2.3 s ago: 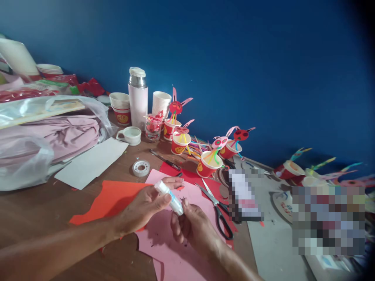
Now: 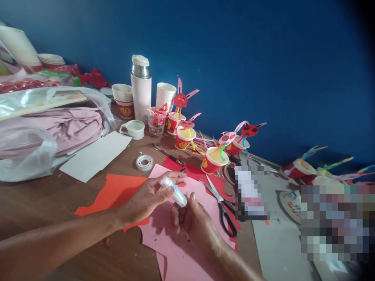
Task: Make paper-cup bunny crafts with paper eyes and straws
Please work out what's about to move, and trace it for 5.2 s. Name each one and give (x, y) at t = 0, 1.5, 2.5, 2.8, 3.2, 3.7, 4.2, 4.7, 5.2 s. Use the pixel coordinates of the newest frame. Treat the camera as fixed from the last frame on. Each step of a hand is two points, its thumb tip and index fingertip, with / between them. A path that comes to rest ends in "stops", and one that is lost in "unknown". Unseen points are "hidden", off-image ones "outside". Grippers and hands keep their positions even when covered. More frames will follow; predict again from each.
white glue stick with blue label: (175, 192) (177, 193) (177, 192) (176, 191) (172, 214) outside outside outside (192, 253)
small red and black paper eye: (182, 185) (182, 186) (182, 183) (181, 183) (173, 162) (185, 181) (186, 189) (197, 185) (198, 187)
left hand: (175, 186)/(184, 177) (176, 184)/(185, 177) (176, 181)/(185, 178) (176, 181)/(184, 178) (160, 159)/(174, 161) (165, 165)/(187, 180) (175, 175)/(190, 191) (187, 273)/(185, 270) (171, 247)/(176, 247)
right hand: (190, 193)/(177, 215) (180, 205)/(182, 209) (179, 203)/(181, 205) (182, 200)/(180, 211) (181, 220)/(180, 219) (195, 193)/(189, 189) (192, 192)/(190, 194) (202, 183)/(202, 191) (203, 186)/(203, 194)

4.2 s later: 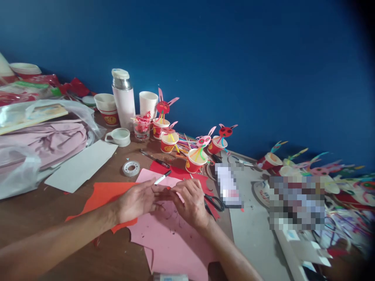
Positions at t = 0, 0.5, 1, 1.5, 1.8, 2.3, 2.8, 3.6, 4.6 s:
white glue stick with blue label: (171, 278) (174, 275) (168, 238) (151, 171) stops
small red and black paper eye: (168, 189) (177, 184) (178, 186) (175, 182) (179, 178) (184, 176) (180, 177) (177, 177) (179, 184)
left hand: (158, 179)/(171, 191) (169, 258)/(168, 256) (155, 240)/(159, 239) (154, 176)/(158, 172) (180, 181)/(177, 181) (184, 179)/(182, 180) (181, 175)/(177, 176) (178, 175)/(174, 178) (178, 181)/(177, 184)
right hand: (174, 191)/(172, 193) (181, 183)/(182, 189) (181, 186)/(183, 192) (178, 180)/(179, 186) (186, 178)/(185, 182) (188, 179)/(188, 182) (192, 177)/(185, 185) (193, 176)/(185, 178) (183, 184)/(186, 174)

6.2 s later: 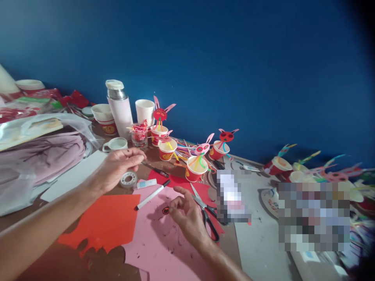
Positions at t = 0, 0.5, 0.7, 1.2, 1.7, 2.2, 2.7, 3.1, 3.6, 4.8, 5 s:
small red and black paper eye: (166, 210) (163, 213) (164, 212) (164, 212) (163, 212) (164, 212) (164, 212) (163, 211) (167, 209) (175, 163) (176, 163)
left hand: (144, 157)/(145, 158) (132, 124)/(133, 125) (132, 125)/(132, 126) (128, 126)/(128, 127) (132, 128)/(131, 128) (132, 127)/(133, 126) (127, 121)/(130, 120) (160, 159)/(161, 159) (169, 166)/(173, 163) (170, 167)/(178, 162) (170, 165)/(177, 161)
right hand: (170, 208)/(175, 189) (167, 209)/(171, 192) (168, 208)/(171, 192) (168, 207)/(171, 192) (168, 209)/(170, 193) (168, 207)/(171, 193) (169, 208)/(171, 193) (168, 210)/(171, 192) (173, 207)/(176, 190) (180, 168)/(183, 158) (180, 168)/(184, 157)

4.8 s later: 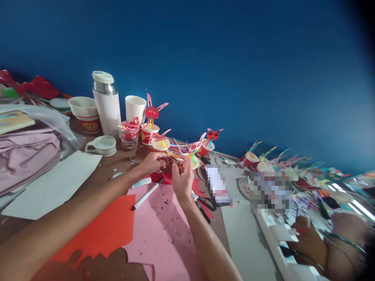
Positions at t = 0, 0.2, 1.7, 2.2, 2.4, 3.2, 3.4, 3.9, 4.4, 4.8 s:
right hand: (176, 165)/(179, 156) (176, 165)/(179, 155) (174, 177)/(171, 169) (175, 177)/(173, 169) (175, 177)/(173, 169) (175, 178)/(174, 165) stops

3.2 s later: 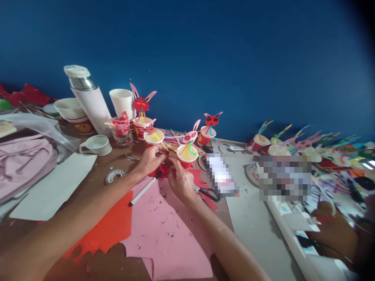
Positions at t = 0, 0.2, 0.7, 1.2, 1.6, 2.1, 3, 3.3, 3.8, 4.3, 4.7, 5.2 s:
right hand: (172, 171)/(169, 158) (171, 172)/(168, 156) (171, 172)/(169, 156) (171, 171)/(169, 156) (171, 171)/(170, 156) (171, 171)/(169, 156) (172, 170)/(170, 155) (172, 170)/(170, 155) (172, 170)/(169, 155) (173, 170)/(170, 155) (172, 168)/(170, 155) (152, 193)/(151, 193)

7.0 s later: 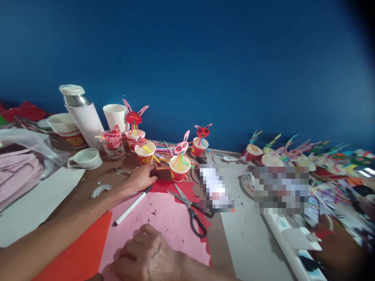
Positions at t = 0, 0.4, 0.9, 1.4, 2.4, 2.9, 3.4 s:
left hand: (155, 177)/(158, 171) (154, 178)/(158, 173) (153, 179)/(150, 177) (152, 185)/(150, 180) (152, 181)/(150, 177) stops
right hand: (112, 277)/(120, 269) (119, 267)/(122, 269) (118, 267)/(124, 261) (160, 224)/(151, 222) (152, 188)/(147, 191) (189, 190)/(185, 190) (222, 192)/(217, 178)

